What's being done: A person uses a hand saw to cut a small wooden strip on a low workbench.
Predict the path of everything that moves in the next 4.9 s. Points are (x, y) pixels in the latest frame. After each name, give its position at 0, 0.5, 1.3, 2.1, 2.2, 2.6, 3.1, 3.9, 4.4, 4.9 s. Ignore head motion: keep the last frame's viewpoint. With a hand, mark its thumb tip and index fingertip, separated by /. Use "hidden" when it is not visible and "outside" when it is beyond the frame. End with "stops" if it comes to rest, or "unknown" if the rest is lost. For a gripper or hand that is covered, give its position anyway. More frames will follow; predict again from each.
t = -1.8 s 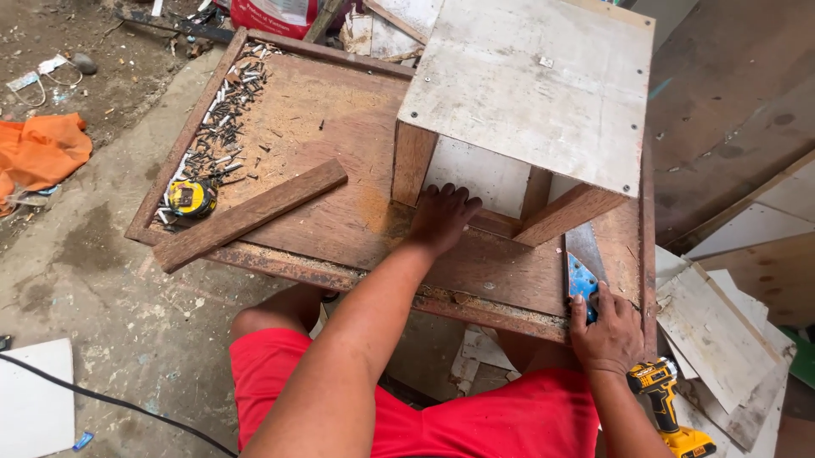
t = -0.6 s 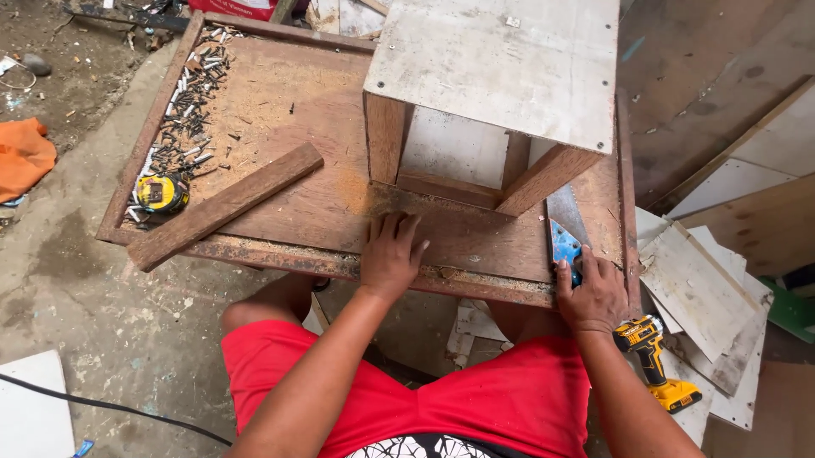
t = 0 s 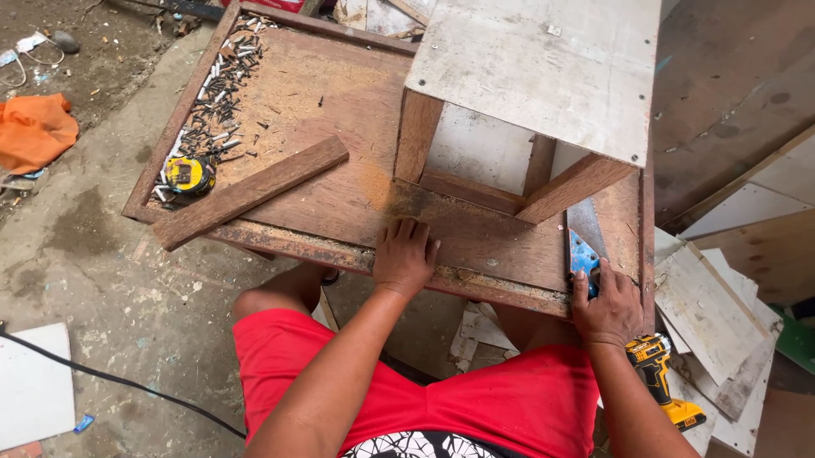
short wooden crosspiece: (472, 192) (472, 192) (472, 193) (469, 211) (474, 203) (473, 193) (469, 196) (471, 193) stops
left hand: (437, 244)/(424, 236) (436, 243)/(424, 240) (476, 223)/(485, 179) (469, 211)/(482, 205) (474, 205)/(491, 200) (474, 194)/(491, 192) (478, 200)/(484, 192) (515, 214)/(517, 203) (515, 211)/(516, 196) (524, 214)/(522, 201)

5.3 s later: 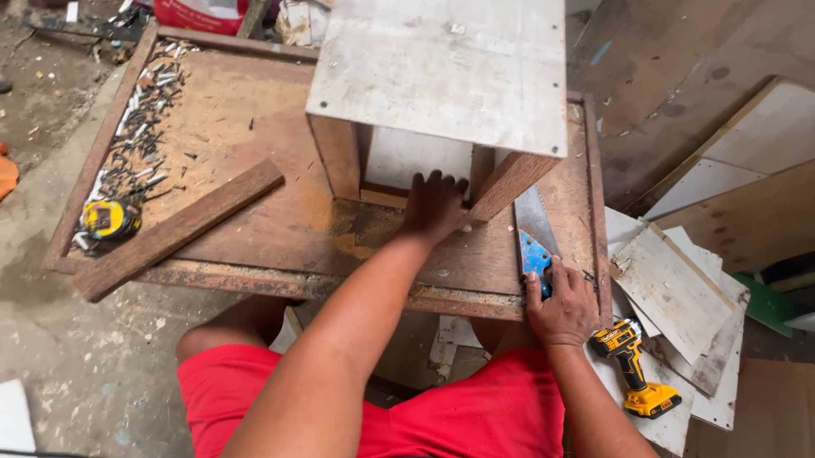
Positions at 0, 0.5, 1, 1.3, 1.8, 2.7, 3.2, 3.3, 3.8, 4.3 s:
left hand: (459, 218)/(458, 190) (410, 212)/(399, 192) (419, 215)/(396, 190) (449, 241)/(451, 197) (404, 259)/(389, 231) (340, 204)/(312, 151) (362, 174)/(331, 158) (362, 176)/(330, 158) (362, 176)/(328, 157) (366, 178)/(307, 148)

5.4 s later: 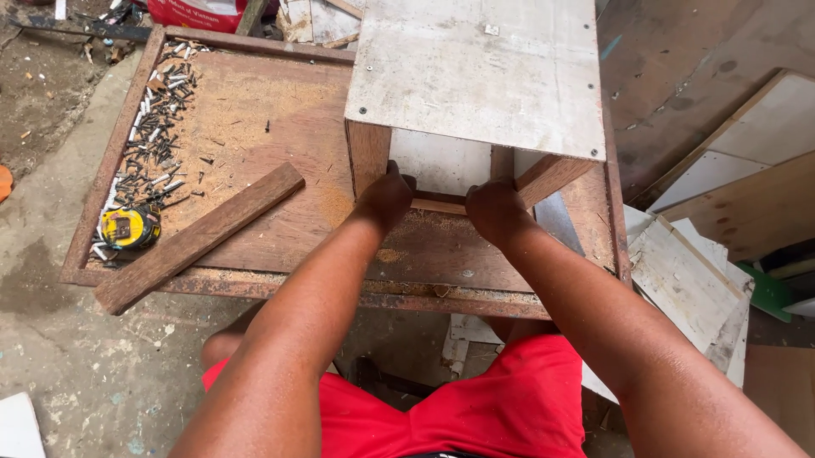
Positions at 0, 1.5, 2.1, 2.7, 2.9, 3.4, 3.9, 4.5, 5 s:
left hand: (394, 198)/(390, 192) (399, 201)/(404, 201) (398, 199)/(403, 197) (426, 295)/(425, 265) (425, 266)/(409, 236) (503, 229)/(488, 199) (500, 225)/(485, 207) (493, 226)/(482, 207) (489, 223)/(483, 205)
right hand: (490, 205)/(489, 206) (470, 214)/(465, 203) (472, 213)/(466, 203) (505, 303)/(510, 287) (504, 282)/(510, 269) stops

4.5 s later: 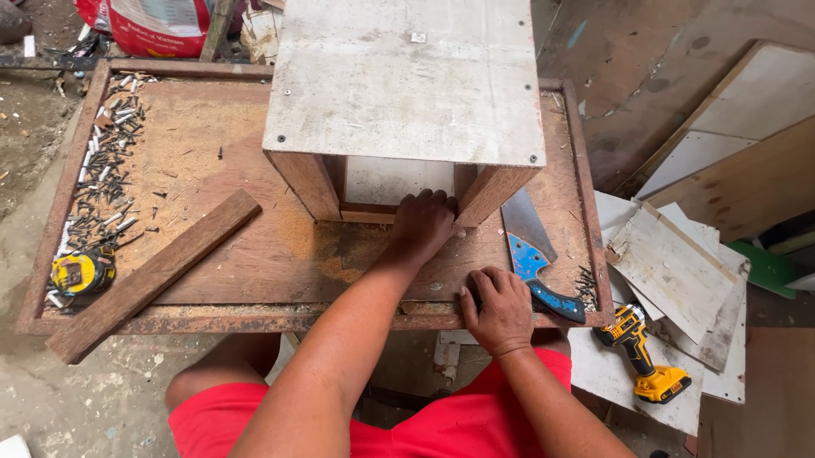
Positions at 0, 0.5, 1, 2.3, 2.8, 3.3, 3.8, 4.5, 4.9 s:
long wooden strip: (155, 275) (155, 275) (155, 275) (155, 275) (155, 275) (174, 271) (288, 357) (265, 181) (286, 268)
short wooden crosspiece: (397, 215) (399, 215) (398, 214) (405, 244) stops
wooden box frame with white panels: (405, 107) (405, 107) (405, 107) (405, 107) (405, 107) (405, 107) (405, 107) (409, 101) (401, 123)
left hand: (458, 231)/(445, 213) (454, 228)/(446, 211) (455, 229)/(448, 208) (352, 281)/(332, 269) (289, 255)/(267, 239) (199, 287)/(154, 262) (249, 329)/(317, 317) (299, 210)/(306, 209) (321, 317)/(309, 281)
right hand: (463, 289)/(472, 274) (464, 289)/(473, 274) (463, 290)/(474, 273) (460, 293)/(468, 282) (459, 294)/(469, 284) (461, 294)/(468, 282) (471, 292)/(473, 279) (465, 196)/(518, 157) (481, 187)/(519, 155)

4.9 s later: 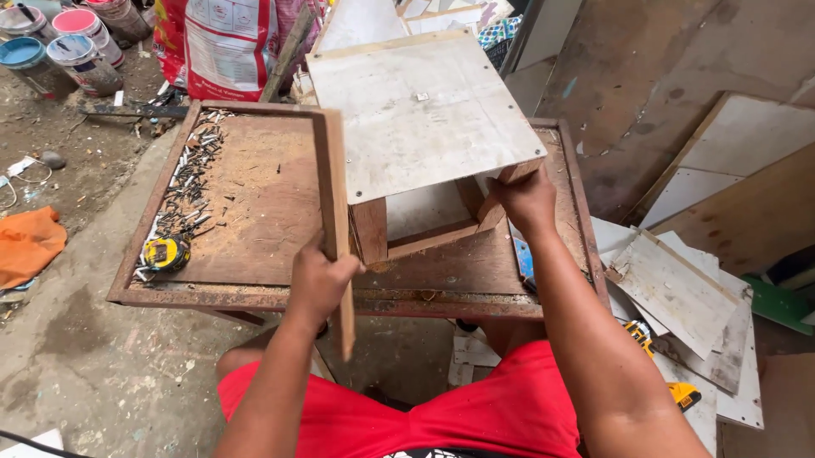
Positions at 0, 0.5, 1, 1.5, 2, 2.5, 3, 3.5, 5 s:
long wooden strip: (337, 232) (375, 269) (387, 216) (390, 211) (396, 208) (394, 207) (389, 218) (347, 288) (239, 375)
hand saw with blue handle: (517, 233) (517, 233) (517, 233) (517, 233) (524, 229) (567, 233) (565, 247) (611, 238) (313, 302)
left hand: (362, 269)/(353, 246) (379, 301)/(369, 274) (336, 247)/(310, 244) (343, 239)/(316, 238) (342, 236)/(317, 238) (346, 237)/(315, 236) (344, 246)/(310, 251) (294, 326)/(296, 315) (302, 322)/(292, 329)
right hand: (488, 183)/(518, 160) (422, 226)/(431, 220) (470, 171)/(463, 194) (485, 186)/(463, 193) (523, 287)/(546, 258) (568, 293)/(578, 283) (560, 301)/(565, 311) (577, 333)/(600, 319) (373, 366)/(353, 329)

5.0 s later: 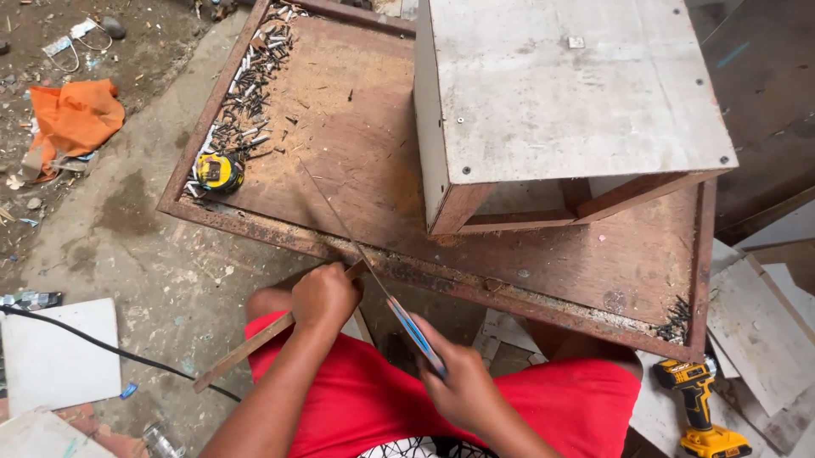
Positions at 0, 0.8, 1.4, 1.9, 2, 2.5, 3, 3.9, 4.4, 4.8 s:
long wooden strip: (281, 324) (281, 326) (282, 325) (283, 324) (280, 326) (282, 324) (281, 325) (279, 315) (302, 304) (316, 328)
hand saw with blue handle: (372, 272) (388, 297) (366, 261) (397, 220) (409, 256) (387, 289) (356, 239) (351, 229) (530, 270) (692, 306)
left hand: (352, 283)/(340, 286) (345, 286)/(340, 290) (355, 280)/(340, 287) (354, 294)/(338, 285) (353, 307)/(342, 294) (339, 297)/(337, 295) (344, 293)/(337, 295) (344, 293)/(338, 287) (327, 314)/(319, 316) (364, 332)/(345, 325)
right hand: (426, 363)/(411, 316) (450, 403)/(438, 354) (417, 355)/(405, 307) (439, 349)/(445, 301) (449, 369)/(448, 319) (444, 392)/(424, 338) (406, 328)/(399, 288) (405, 332)/(399, 287) unknown

